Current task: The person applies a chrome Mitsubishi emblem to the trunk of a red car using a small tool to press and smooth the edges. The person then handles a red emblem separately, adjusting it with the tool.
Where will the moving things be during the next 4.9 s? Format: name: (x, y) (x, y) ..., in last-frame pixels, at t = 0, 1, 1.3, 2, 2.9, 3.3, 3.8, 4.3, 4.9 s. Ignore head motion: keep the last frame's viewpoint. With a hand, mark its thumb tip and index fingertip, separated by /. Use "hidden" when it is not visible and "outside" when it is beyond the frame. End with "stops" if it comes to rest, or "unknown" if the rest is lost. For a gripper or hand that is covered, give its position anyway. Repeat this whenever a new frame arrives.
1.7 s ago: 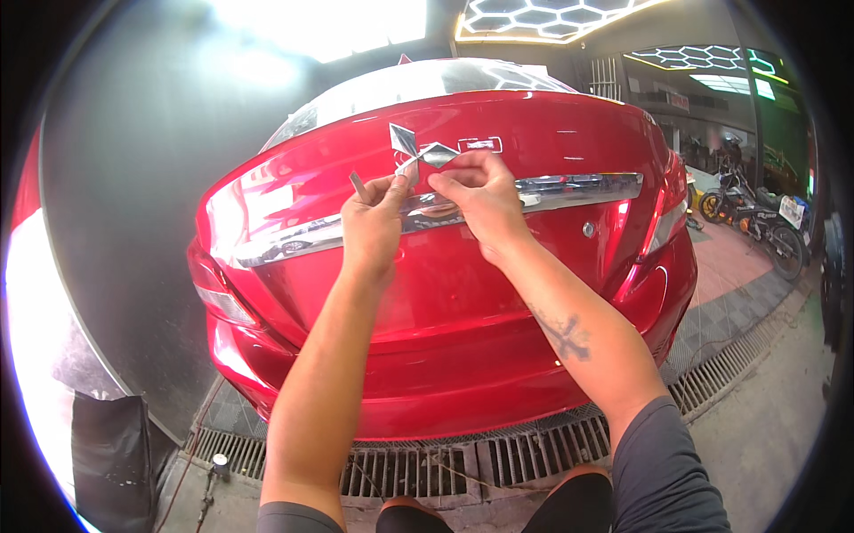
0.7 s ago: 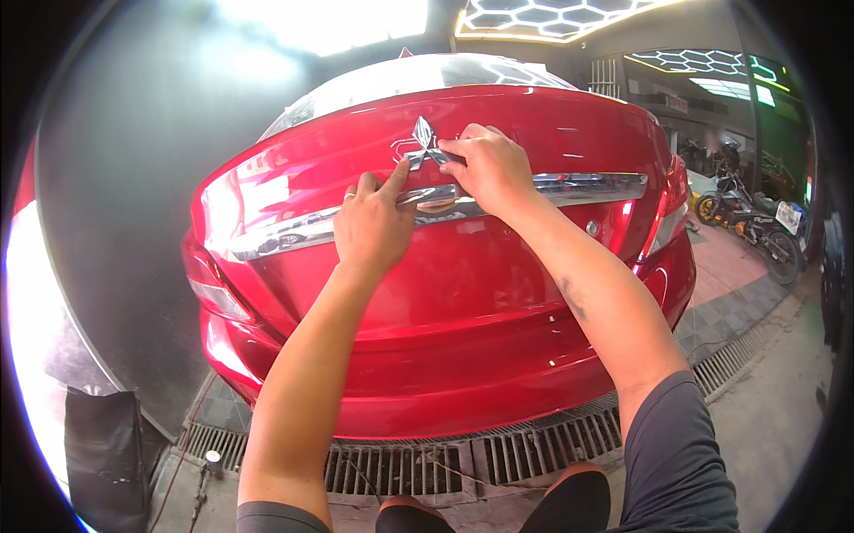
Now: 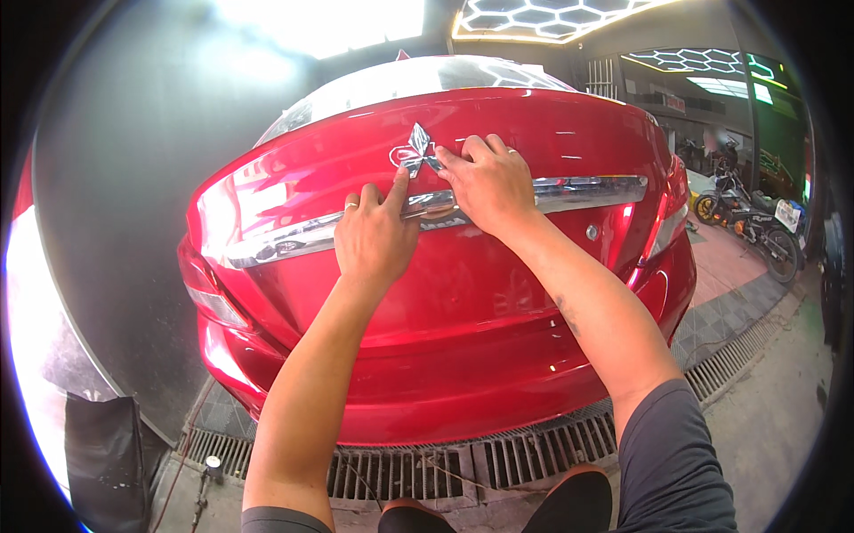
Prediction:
left hand: (412, 216)/(400, 172) (376, 206)/(396, 170) (376, 207)/(395, 171) (384, 209)/(396, 173) (381, 212)/(399, 171) (388, 213)/(398, 172) (389, 215)/(400, 171) (393, 215)/(399, 173) (395, 221)/(398, 172)

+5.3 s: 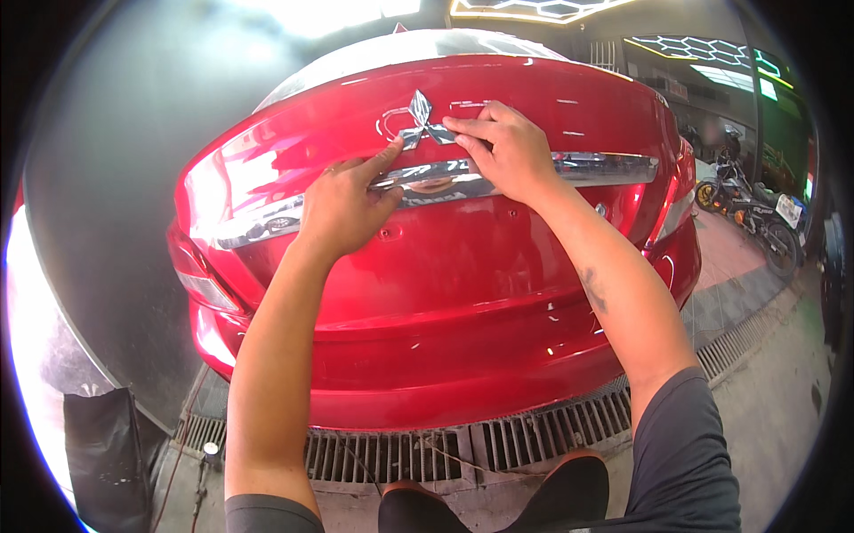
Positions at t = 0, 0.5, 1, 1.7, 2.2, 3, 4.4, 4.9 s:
left hand: (395, 193)/(398, 142) (389, 193)/(396, 140) (389, 194)/(396, 141) (379, 191)/(396, 144) (369, 186)/(397, 141) (372, 184)/(407, 133) (375, 189)/(408, 140) (375, 190)/(409, 141)

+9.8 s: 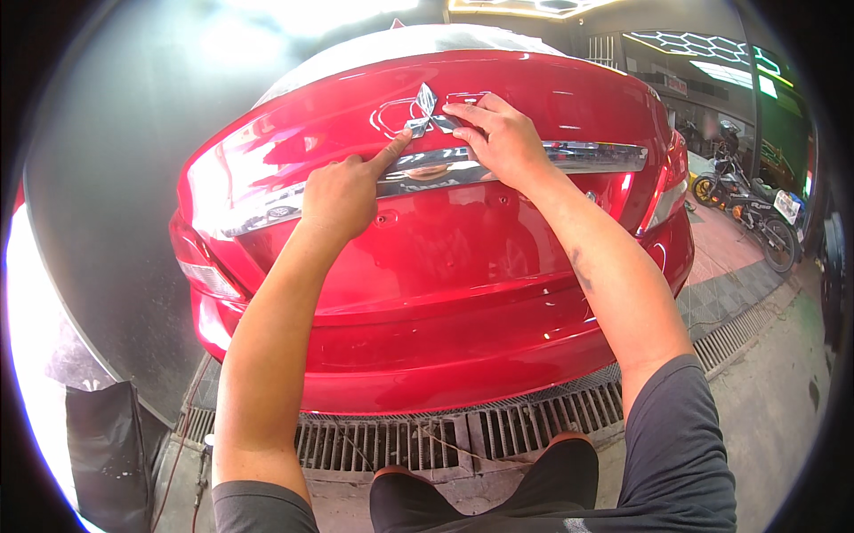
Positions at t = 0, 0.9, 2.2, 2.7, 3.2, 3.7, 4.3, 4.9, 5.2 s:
chrome Mitsubishi emblem with red adhesive backing: (430, 116) (429, 112) (431, 115) (430, 115) (434, 115) (430, 115) (430, 115) (566, 257) (498, 373)
left hand: (371, 184)/(404, 138) (369, 185)/(409, 132) (383, 210)/(409, 133) (382, 207)/(407, 132) (385, 197)/(411, 130) (378, 201)/(410, 133) (380, 204)/(409, 133) (410, 366)/(410, 347) (421, 385)/(407, 398)
right hand: (459, 128)/(447, 111) (469, 139)/(447, 119) (422, 184)/(440, 129) (416, 180)/(441, 154) (490, 145)/(493, 133) (455, 131)/(451, 116) (454, 128)/(453, 116) (554, 294)/(565, 272) (505, 403)/(510, 380)

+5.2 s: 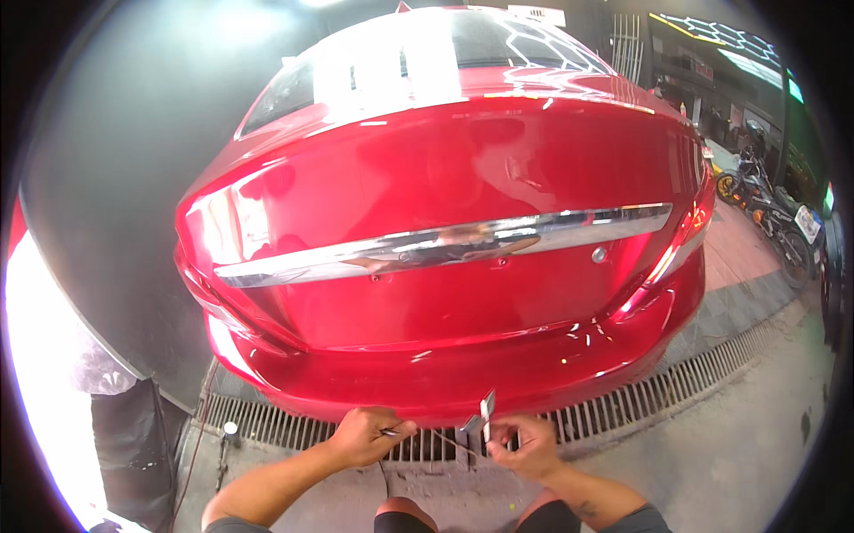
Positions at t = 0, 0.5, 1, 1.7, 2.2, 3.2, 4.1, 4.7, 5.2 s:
chrome Mitsubishi emblem with red adhesive backing: (482, 418) outside outside hidden hidden hidden hidden hidden hidden
slim metal utility knife: (390, 432) outside outside hidden hidden hidden hidden hidden hidden
left hand: (412, 428)/(402, 433) outside outside unknown
right hand: (485, 444)/(491, 426) outside unknown

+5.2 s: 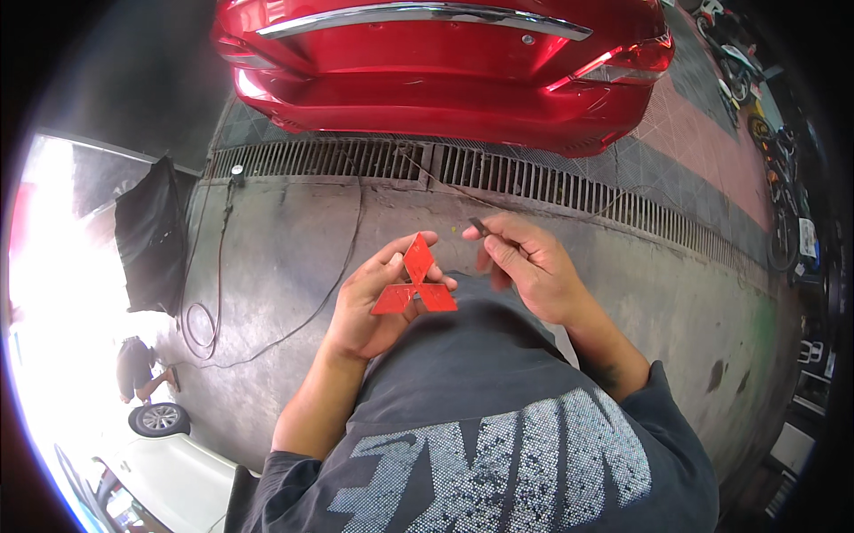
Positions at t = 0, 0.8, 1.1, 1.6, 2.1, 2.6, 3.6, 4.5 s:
chrome Mitsubishi emblem with red adhesive backing: (416, 282) (428, 303) (427, 304) (429, 304) (425, 310) (423, 316) (425, 320) (428, 309)
slim metal utility knife: (484, 232) (443, 255) (443, 257) (442, 256) (439, 263) (438, 269) (440, 277) (473, 280)
left hand: (390, 255)/(427, 237) (402, 280)/(442, 255) (402, 280)/(442, 255) (400, 273)/(444, 253) (397, 283)/(439, 258) (393, 289)/(441, 262) (401, 297)/(442, 271) (419, 291)/(443, 271)
right hand: (487, 243)/(464, 232) (451, 257)/(451, 259) (452, 260)/(450, 260) (452, 254)/(451, 257) (449, 263)/(449, 269) (448, 269)/(446, 271) (449, 279)/(453, 279) (446, 279)/(465, 275)

